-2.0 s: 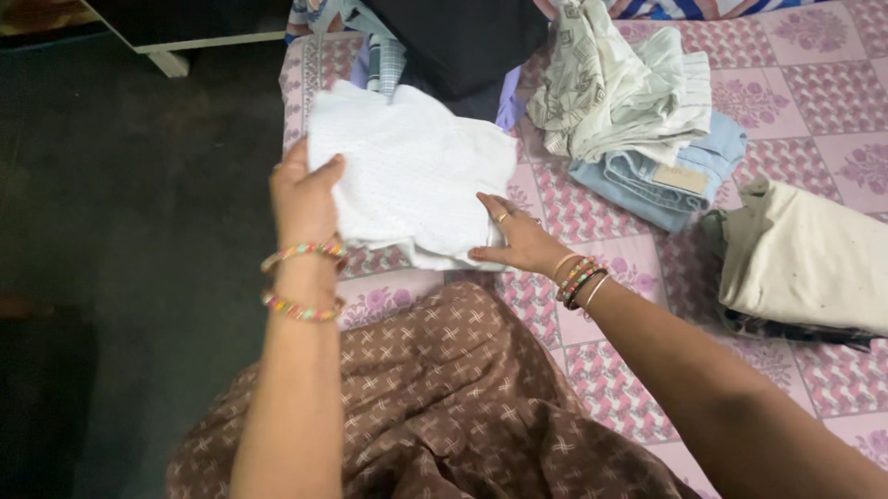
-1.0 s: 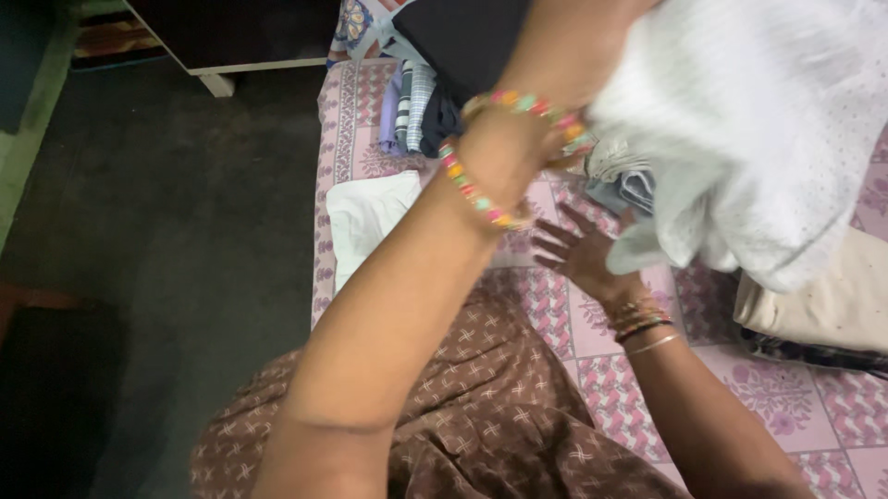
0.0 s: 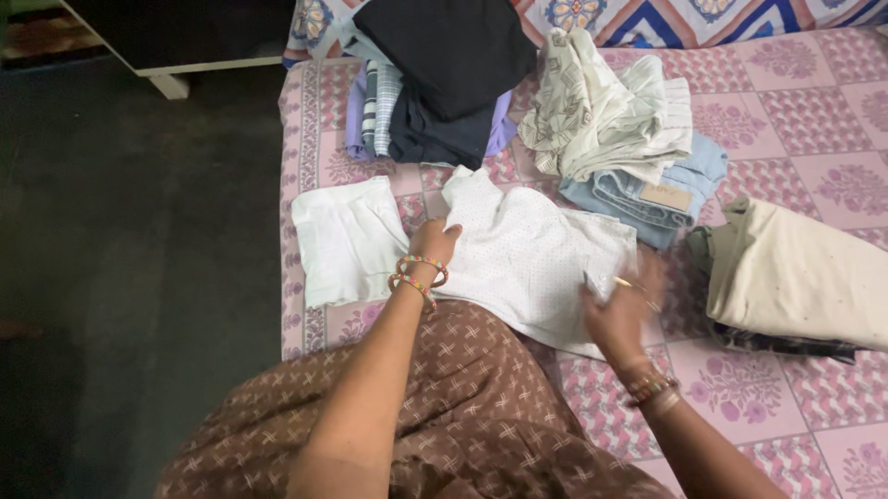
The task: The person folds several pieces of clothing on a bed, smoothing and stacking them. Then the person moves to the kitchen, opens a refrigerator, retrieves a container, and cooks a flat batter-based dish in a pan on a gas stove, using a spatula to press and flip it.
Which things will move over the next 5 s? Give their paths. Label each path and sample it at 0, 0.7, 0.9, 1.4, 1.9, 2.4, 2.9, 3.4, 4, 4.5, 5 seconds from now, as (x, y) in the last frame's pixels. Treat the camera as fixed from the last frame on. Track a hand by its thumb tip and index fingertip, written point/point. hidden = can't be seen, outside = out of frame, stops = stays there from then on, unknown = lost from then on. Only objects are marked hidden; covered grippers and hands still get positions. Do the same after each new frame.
white dotted garment: (534, 263) (529, 256) (531, 255) (522, 264) (535, 262) (594, 242) (590, 264) (597, 271) (597, 271) (593, 272) (678, 236)
left hand: (460, 227)/(446, 229) (472, 199)/(442, 210) (478, 192)/(461, 186) (434, 215)/(429, 227) (476, 240)/(455, 208) (610, 266)/(601, 238) (631, 293)/(613, 269) (588, 289)/(573, 253) (589, 316)/(579, 268) (566, 333)/(559, 282) (567, 259)/(561, 249)
right hand: (580, 288)/(622, 258) (531, 271)/(553, 234) (533, 273)/(556, 234) (532, 270)/(556, 234) (537, 271)/(560, 234) (546, 288)/(549, 261) (638, 309)/(638, 292) (590, 256)/(606, 226) (590, 260)/(604, 226) (612, 280)/(617, 283) (715, 264)/(698, 247)

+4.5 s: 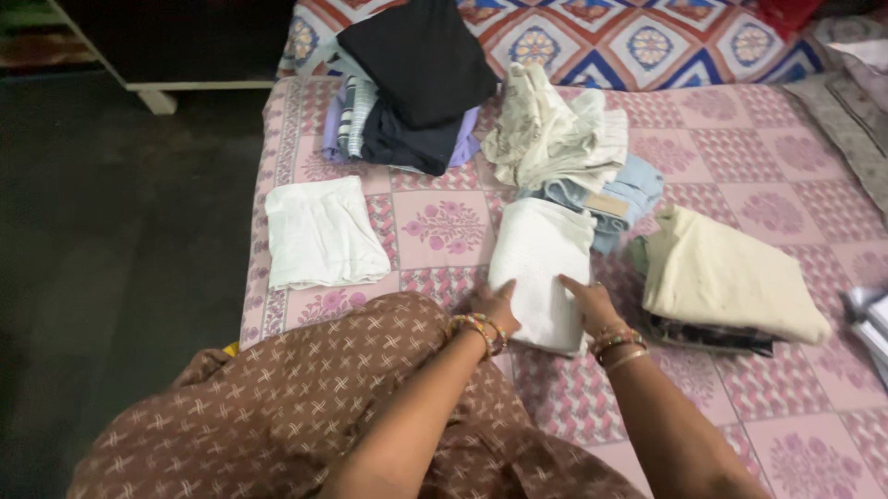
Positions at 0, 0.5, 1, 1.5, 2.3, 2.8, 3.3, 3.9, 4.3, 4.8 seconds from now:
white dotted garment: (542, 273) (617, 236) (778, 262) (752, 269) (680, 250) stops
small plain white garment: (323, 233) (323, 233) (323, 233) (323, 233) (323, 233) (326, 234) (376, 219) (598, 208) (788, 269) (763, 278)
left hand: (516, 325)/(511, 280) (513, 249)/(511, 246) (672, 258)/(668, 252) (604, 261)/(608, 262) (349, 250)/(335, 258) (320, 248)/(326, 273) (355, 219)/(339, 205) (564, 208)/(565, 196) (646, 281)/(646, 274) (577, 264)/(580, 263)
right hand: (560, 279)/(566, 285) (635, 248)/(624, 238) (777, 267)/(758, 254) (736, 273)/(721, 264) (387, 234)/(386, 235) (362, 249)/(369, 256) (414, 218)/(404, 209) (632, 231)/(633, 207) (760, 263)/(763, 252) (625, 283)/(610, 278)

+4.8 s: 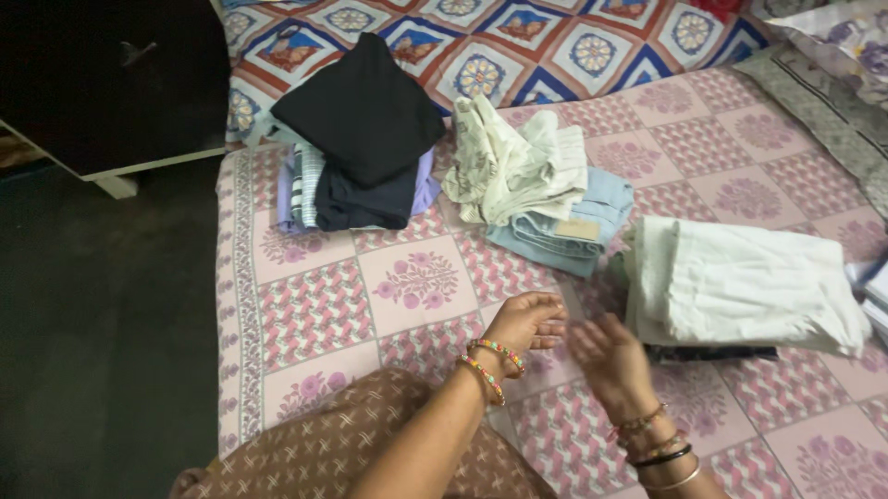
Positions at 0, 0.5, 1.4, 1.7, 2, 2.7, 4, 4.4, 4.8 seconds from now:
cream geometric-print shirt: (483, 159) (478, 157) (507, 311) (502, 332) (484, 349) (457, 278) (396, 309) (407, 282) (376, 238)
left hand: (553, 305)/(557, 302) (437, 285)/(443, 279) (497, 363)/(479, 285) (504, 372)/(457, 291) (418, 308)/(433, 296) (288, 219)/(317, 210) (340, 343)/(343, 337) (315, 255)/(319, 256) (346, 296)/(339, 286)
right hand: (607, 314)/(593, 309) (467, 180)/(470, 175) (506, 214)/(499, 185) (484, 254)/(484, 207) (486, 280)/(469, 230) (446, 347)/(484, 294) (516, 286)/(513, 278) (503, 165)/(492, 157) (433, 294)/(434, 257)

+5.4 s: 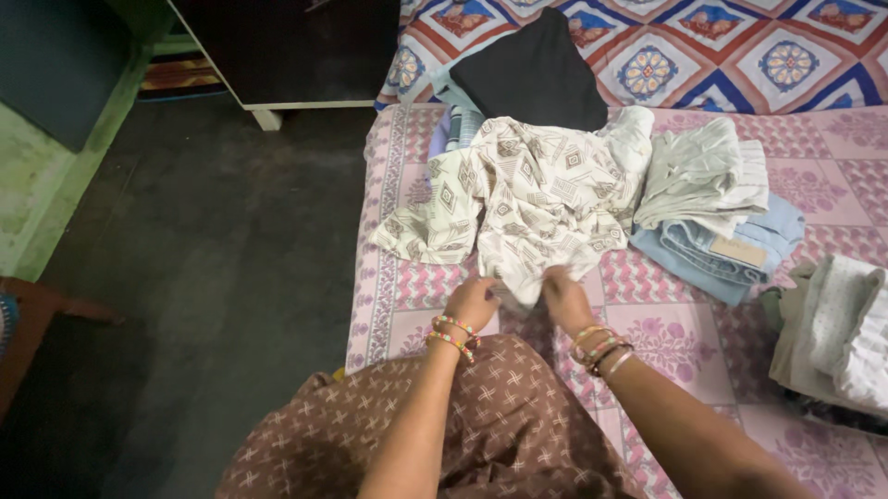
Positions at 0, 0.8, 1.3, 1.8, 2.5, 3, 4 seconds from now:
cream geometric-print shirt: (520, 201) (594, 303) (598, 221) (679, 278) (637, 318) (577, 359) (558, 346)
left hand: (497, 299)/(496, 283) (537, 321)/(553, 305) (440, 185)/(444, 184) (444, 277)/(443, 284) (497, 299)/(511, 293) (522, 448)/(520, 437) (542, 358)/(531, 318)
right hand: (551, 285)/(547, 275) (759, 330)/(751, 325) (801, 126)/(786, 122) outside (886, 362)/(876, 349) (744, 486)/(730, 474) (554, 330)/(571, 296)

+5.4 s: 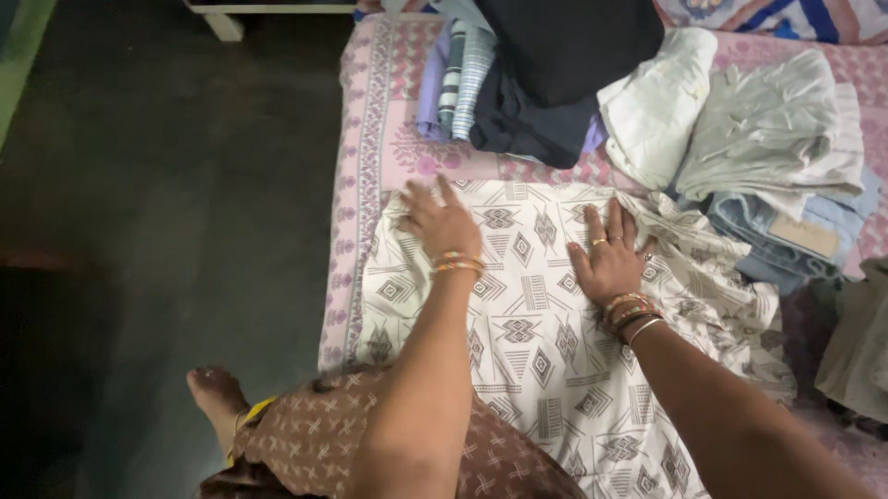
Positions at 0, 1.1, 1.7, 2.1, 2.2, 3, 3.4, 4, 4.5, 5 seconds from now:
cream geometric-print shirt: (569, 319) (569, 319) (569, 319) (569, 319) (569, 319) (569, 319) (569, 319) (569, 319) (559, 323) (564, 336)
left hand: (462, 204)/(447, 171) (484, 259)/(445, 203) (478, 310)/(490, 234) (455, 309)/(469, 246) (491, 334)/(498, 270) (499, 473)/(531, 390) (470, 477)/(485, 380) (471, 409)/(488, 370) (489, 435)/(500, 390) (500, 473)/(524, 395)
right hand: (570, 247)/(589, 211) (573, 249)/(593, 212) (573, 250)/(593, 211) (575, 253)/(596, 213) (574, 251)/(596, 212) (538, 410)/(552, 360) (575, 432)/(593, 384) (670, 408)/(709, 378) (737, 400)/(751, 390) (765, 398)/(775, 374)

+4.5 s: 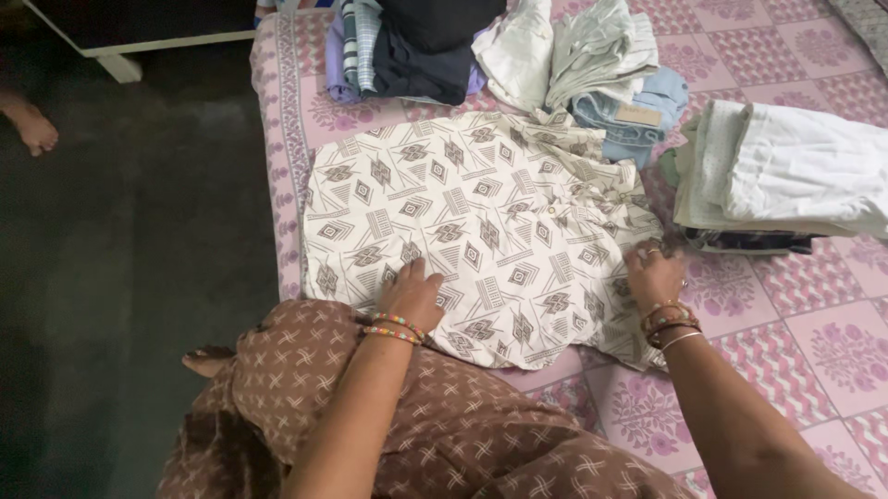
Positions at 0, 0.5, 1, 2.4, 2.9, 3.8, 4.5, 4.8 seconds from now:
cream geometric-print shirt: (486, 236) (489, 238) (496, 238) (497, 235) (491, 257) (500, 250) (496, 242) (496, 242)
left hand: (440, 313)/(442, 278) (454, 336)/(461, 272) (448, 341)/(446, 263) (432, 328)/(429, 319) (420, 341)/(416, 337) (455, 262)/(424, 216) unknown
right hand: (630, 256)/(639, 248) (650, 250)/(653, 230) (573, 265)/(588, 236) (590, 345)/(580, 318) (571, 376)/(567, 369) (591, 171)/(602, 168) (537, 189)/(550, 159) (534, 179)/(551, 156)

